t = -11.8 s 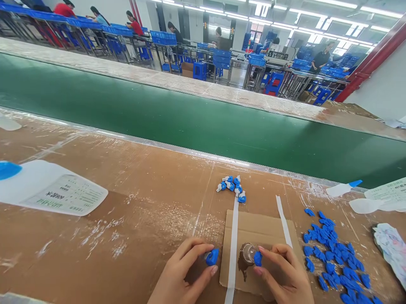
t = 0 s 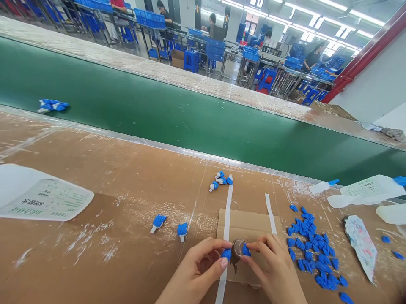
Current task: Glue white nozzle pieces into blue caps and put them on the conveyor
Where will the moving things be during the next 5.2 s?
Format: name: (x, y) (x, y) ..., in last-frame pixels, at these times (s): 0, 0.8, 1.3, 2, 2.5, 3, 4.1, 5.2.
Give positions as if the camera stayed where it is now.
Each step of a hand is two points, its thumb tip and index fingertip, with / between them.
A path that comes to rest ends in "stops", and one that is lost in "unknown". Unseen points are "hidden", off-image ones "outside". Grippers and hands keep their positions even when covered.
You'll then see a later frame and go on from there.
white nozzle piece with blue top: (226, 254) (247, 261) (242, 267) (198, 246) (196, 234) stops
white nozzle piece with blue top: (214, 186) (214, 186) (214, 186) (214, 186) (218, 200) (223, 220) (214, 271) (229, 269)
small blue cap: (246, 250) (247, 262) (249, 271) hidden hidden hidden hidden hidden
small blue cap: hidden hidden hidden hidden hidden (300, 268) (249, 252) (232, 265)
left hand: (227, 259)/(233, 248) (247, 260)/(253, 251) (247, 271)/(255, 266) (199, 249)/(204, 236) (219, 191)/(219, 185) (229, 221)/(224, 210) (216, 275)/(222, 258) (231, 260)/(237, 263)

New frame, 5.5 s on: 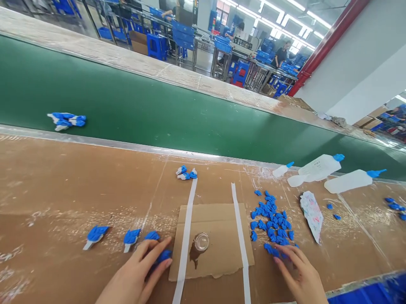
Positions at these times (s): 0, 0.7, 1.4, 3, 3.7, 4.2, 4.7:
white nozzle piece with blue top: (164, 256) (154, 238) stops
white nozzle piece with blue top: hidden hidden (176, 237) (184, 257) (161, 235) hidden hidden
small blue cap: (166, 254) (157, 236) stops
small blue cap: hidden (261, 241) (260, 242) (187, 252) hidden hidden hidden
left hand: (166, 253)/(171, 243) (186, 179)/(189, 174) (183, 243)/(178, 237) (182, 253)/(194, 247) (164, 223)/(174, 218) (200, 179)/(197, 178) (200, 182)/(199, 181)
right hand: (276, 253)/(272, 246) (263, 248)/(263, 240) (260, 246)/(259, 243) unknown

